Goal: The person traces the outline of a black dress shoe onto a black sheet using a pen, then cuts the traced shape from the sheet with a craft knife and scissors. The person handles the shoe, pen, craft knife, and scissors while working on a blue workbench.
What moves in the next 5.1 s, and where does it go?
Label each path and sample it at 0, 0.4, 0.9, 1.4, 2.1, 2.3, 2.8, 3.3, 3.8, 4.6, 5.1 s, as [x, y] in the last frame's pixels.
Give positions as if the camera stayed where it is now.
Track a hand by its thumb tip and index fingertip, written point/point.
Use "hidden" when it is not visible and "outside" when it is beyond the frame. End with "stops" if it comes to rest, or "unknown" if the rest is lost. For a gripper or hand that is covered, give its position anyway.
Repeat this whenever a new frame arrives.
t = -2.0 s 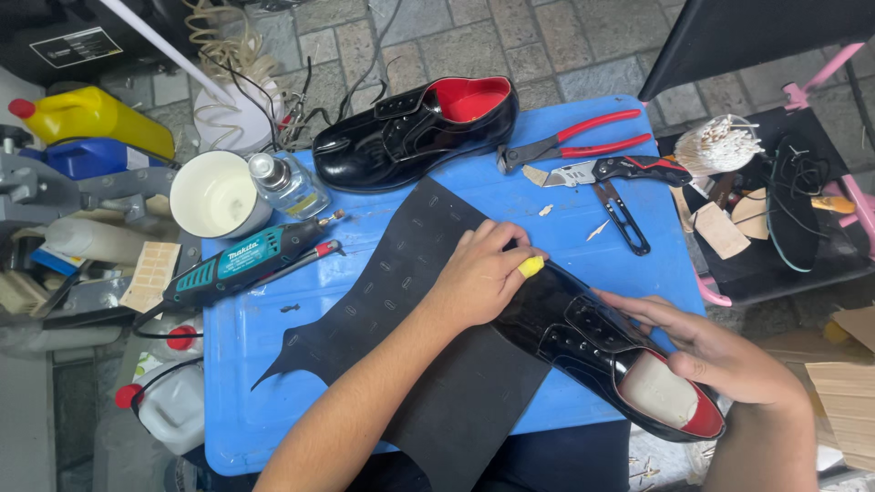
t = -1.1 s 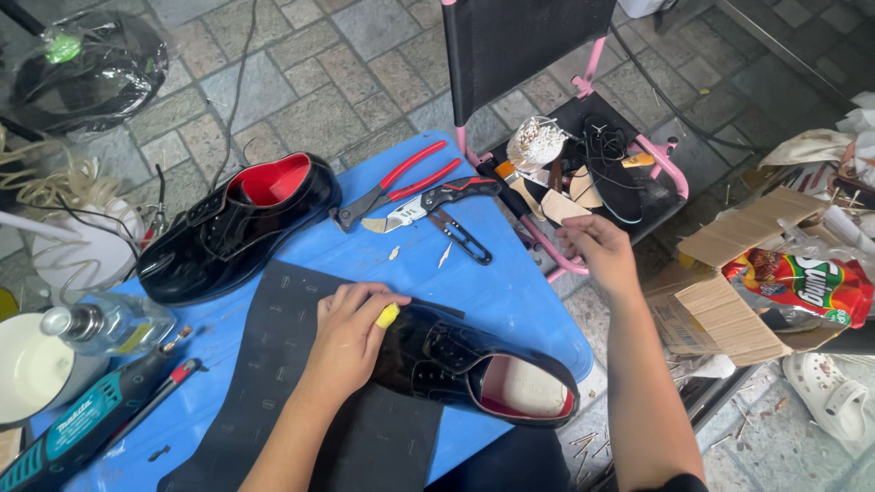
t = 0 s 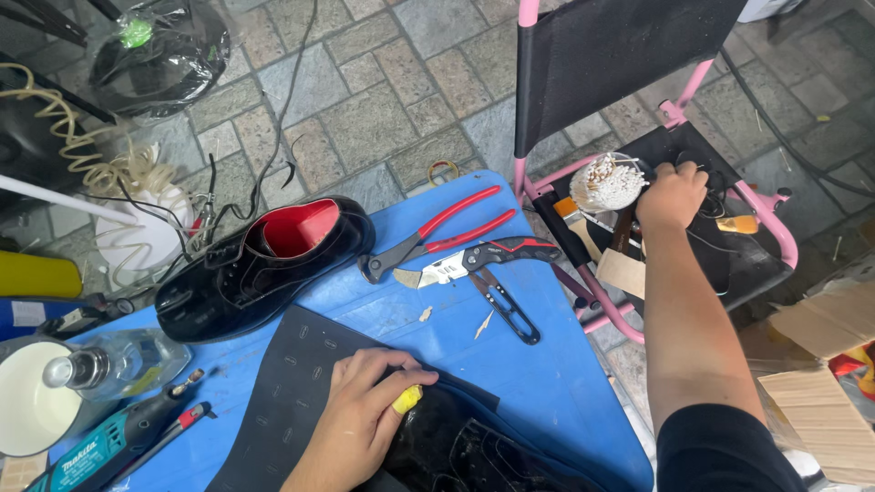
black dress shoe with beige insole: [485, 451] [489, 458] [457, 451] [457, 451] [457, 451] [457, 451] [457, 451] outside [547, 467] [531, 470] [532, 468]
black sheet: [294, 396] [294, 396] [294, 396] [320, 473] outside outside outside outside stops
dark grey pen: hidden [755, 177] outside outside [179, 478] [182, 480] [283, 483] outside [345, 491] [357, 468] [371, 490]
dark grey pen cap: hidden hidden hidden hidden outside outside outside [314, 400] [369, 397] [354, 394] [354, 392]
left hand: [408, 401]/[431, 379] [404, 404]/[424, 376] outside outside outside outside outside [342, 436]/[325, 406] [379, 409]/[397, 386] [374, 431]/[380, 391] [369, 424]/[380, 398]
right hand: [659, 183]/[660, 171] [781, 170]/[764, 172] outside outside outside/[172, 480] outside/[174, 481] outside/[270, 474] outside/[321, 481] outside/[329, 474] [339, 479]/[349, 462] outside/[365, 491]

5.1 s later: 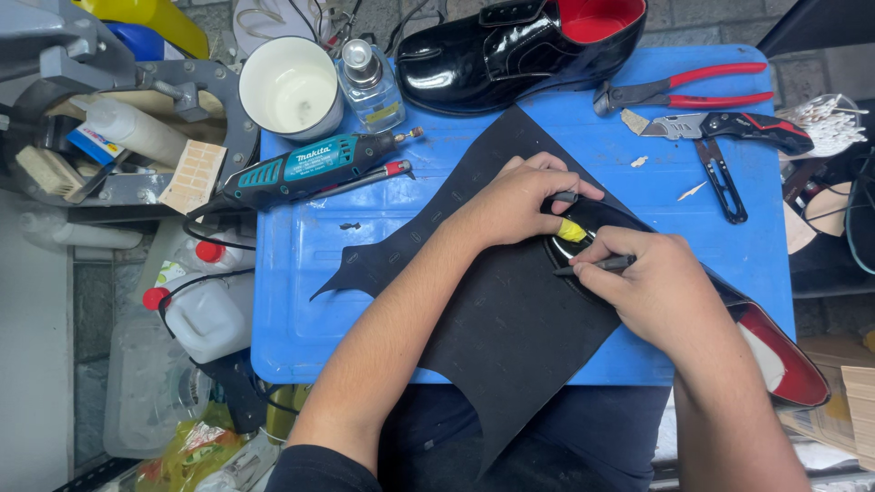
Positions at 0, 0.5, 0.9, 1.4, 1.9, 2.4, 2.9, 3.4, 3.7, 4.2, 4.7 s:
black dress shoe with beige insole: [725, 307] [639, 259] [630, 255] [631, 253] [680, 306] [670, 299] [670, 299] [654, 281] [750, 196] [715, 141] [710, 141]
black sheet: [492, 298] [492, 298] [492, 298] [492, 298] [492, 298] [492, 298] [492, 298] [491, 278] [500, 275] [501, 270] [508, 270]
dark grey pen: [597, 265] [617, 301] [623, 309] hidden hidden hidden hidden hidden hidden hidden hidden
dark grey pen cap: [563, 197] [563, 199] [563, 201] [561, 202] [576, 213] [535, 197] [473, 175] [475, 183] [471, 177] [457, 168] [447, 164]
left hand: [564, 231]/[593, 208] [565, 232]/[556, 221] [567, 230]/[550, 221] [562, 228]/[560, 222] [580, 215]/[586, 212] [536, 220]/[562, 197] [487, 199]/[469, 191] [484, 220]/[468, 188] [483, 216]/[465, 186] [466, 190]/[449, 180] [440, 185]/[442, 161]
right hand: [578, 271]/[582, 269] [588, 316]/[590, 296] [612, 322]/[613, 317] [621, 329]/[623, 332] [794, 278]/[768, 260] [586, 483]/[545, 439] [635, 466]/[604, 423] [666, 349]/[706, 251] [727, 267]/[821, 173] [707, 215]/[782, 111] [701, 212]/[783, 109]

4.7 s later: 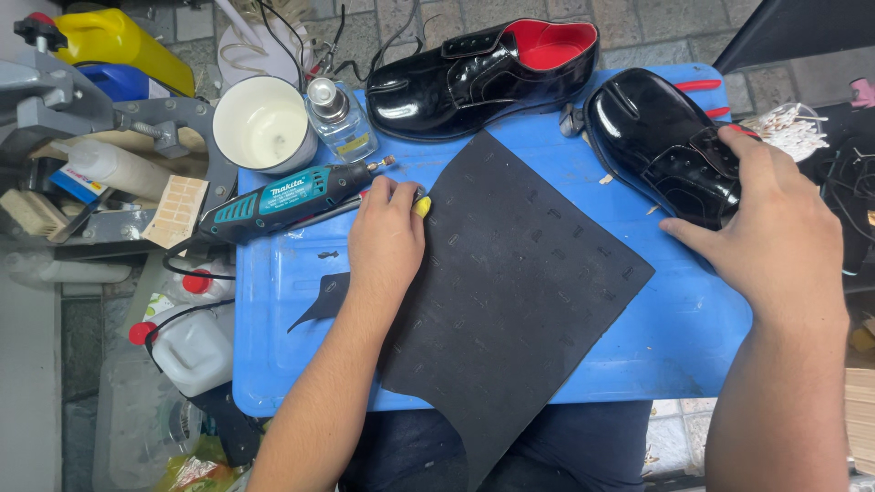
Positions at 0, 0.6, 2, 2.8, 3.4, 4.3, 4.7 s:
black dress shoe with beige insole: [677, 157] [691, 169] [691, 169] [691, 169] [698, 173] [627, 296] [624, 275]
black sheet: [485, 294] [496, 290] [524, 278] [498, 282] [475, 292] [469, 308] [471, 313]
dark grey pen: hidden hidden hidden hidden [801, 320] [746, 423] [751, 400]
dark grey pen cap: [420, 193] [455, 219] [577, 297] [461, 235] [457, 250] hidden hidden
left hand: [414, 213]/[415, 190] [443, 244]/[450, 216] [570, 306]/[579, 294] [472, 248]/[461, 235] [461, 267]/[453, 253] [481, 263]/[425, 222] [480, 265]/[400, 227]
right hand: [666, 231]/[732, 130] [686, 479]/[656, 452] [585, 358]/[607, 346] [739, 376]/[723, 346] [717, 278]/[774, 272] [666, 373]/[729, 380] [673, 355]/[727, 372]

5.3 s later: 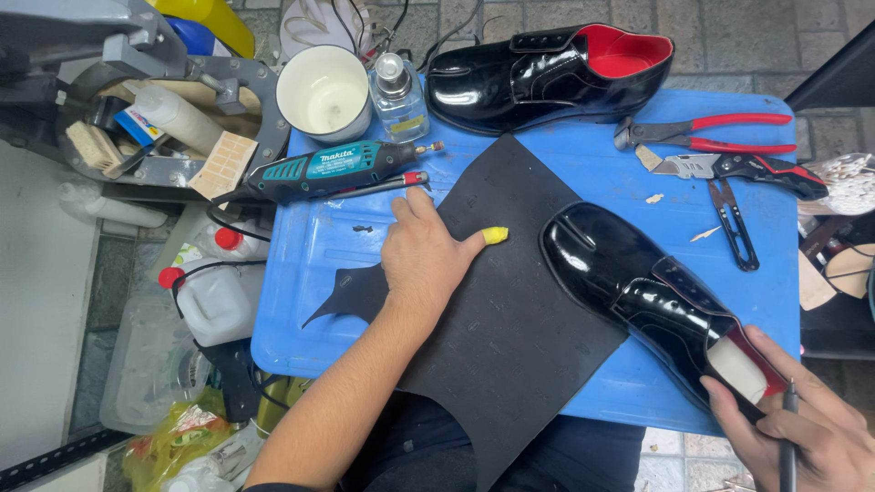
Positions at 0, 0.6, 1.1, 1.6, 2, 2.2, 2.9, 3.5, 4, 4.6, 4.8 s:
black dress shoe with beige insole: [656, 303] [651, 309] [660, 332] [665, 336] [670, 332] [669, 330] [684, 339] [682, 338] [679, 338] stops
black sheet: [492, 307] [478, 302] [483, 312] [480, 318] [484, 312] [468, 295] stops
dark grey pen: [789, 437] [789, 452] [830, 345] [755, 294] [756, 298] [760, 284] [565, 232] [567, 227] [579, 217] [624, 204] [634, 210]
left hand: [487, 238]/[421, 210] [548, 266]/[557, 232] [557, 260]/[540, 240] [560, 253]/[526, 233] [557, 253]/[540, 243] [603, 345]/[593, 316] [625, 444]/[620, 340] [626, 442]/[616, 344] [629, 447]/[615, 345] [627, 446]/[618, 338] [627, 447]/[619, 337]
right hand: [711, 388]/[765, 412] [703, 393]/[769, 410] [759, 320]/[782, 317] [682, 292]/[713, 280] [687, 293]/[715, 284] [701, 277]/[694, 274] [548, 262]/[548, 253] [549, 253]/[539, 250] [558, 241]/[550, 235] [595, 221]/[592, 214] [607, 224]/[603, 217]

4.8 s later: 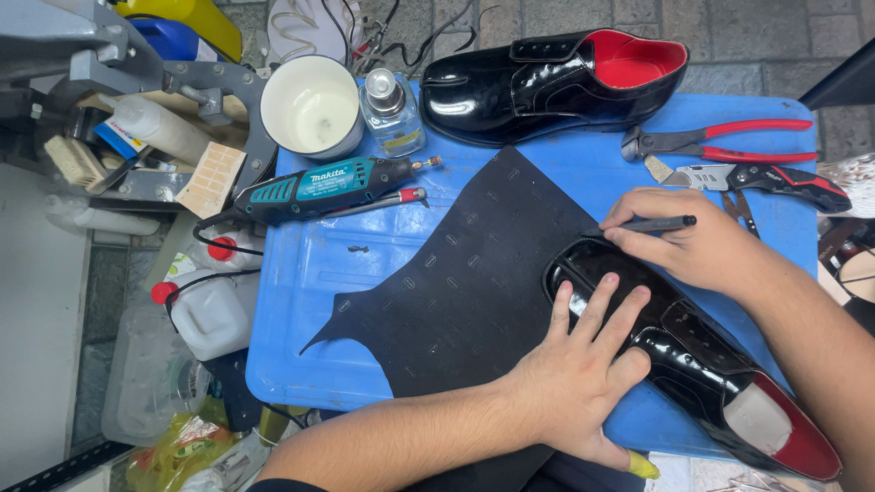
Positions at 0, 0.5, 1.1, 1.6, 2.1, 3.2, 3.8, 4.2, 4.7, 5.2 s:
black dress shoe with beige insole: [686, 348] [679, 354] [681, 388] [676, 383] [679, 380] [682, 364] [686, 347] [826, 262] [794, 150] [791, 150]
black sheet: [468, 312] [468, 312] [468, 312] [468, 312] [468, 312] [468, 312] [500, 323] [517, 327] [498, 327] [501, 329]
dark grey pen: [643, 225] [723, 238] [575, 309] [571, 306] [581, 297] [636, 349] outside outside outside outside
dark grey pen cap: hidden hidden [583, 203] [578, 215] [576, 215] [578, 212] hidden hidden hidden [488, 210]
left hand: [637, 474]/[627, 359] [632, 456]/[613, 352] [590, 248]/[575, 217] [589, 260]/[568, 228] [586, 258]/[564, 228] [580, 258]/[568, 224] [503, 234]/[488, 196] [503, 258]/[462, 223] [506, 256]/[483, 217] [493, 239]/[485, 226]
right hand: [614, 239]/[610, 231] [691, 252]/[686, 243] [562, 315]/[554, 283] [564, 312]/[555, 282] [567, 300]/[554, 280] [616, 357]/[588, 339] [713, 446]/[816, 452] [805, 387]/[867, 390] [794, 235]/outside [855, 246]/outside

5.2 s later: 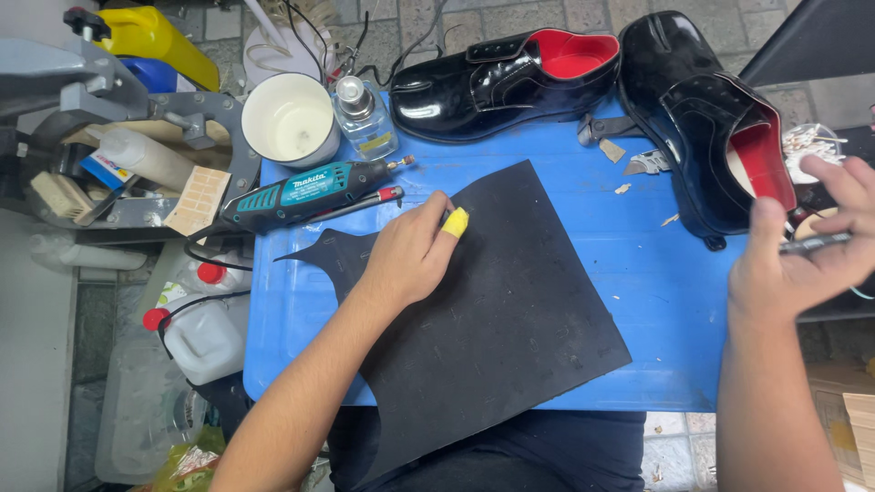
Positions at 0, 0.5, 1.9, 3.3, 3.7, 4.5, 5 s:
black dress shoe with beige insole: [700, 123] [700, 123] [700, 123] [714, 130] [724, 130] stops
dark grey pen: [818, 242] [508, 248] [457, 163] [467, 176] stops
black thread snips: hidden hidden hidden [570, 200] [544, 190] [569, 197] [602, 218]
left hand: [456, 231]/[449, 220] [457, 254]/[479, 233] [419, 195]/[423, 179] [561, 213]/[585, 207] [527, 207]/[561, 200] [551, 257]/[577, 244] [468, 261]/[451, 218]
right hand: [761, 200]/[812, 221] [571, 273]/[523, 269] [749, 205]/[795, 189] [719, 219]/[774, 226] [739, 223]/[794, 201] [744, 243]/[759, 219] [588, 221]/[572, 233]

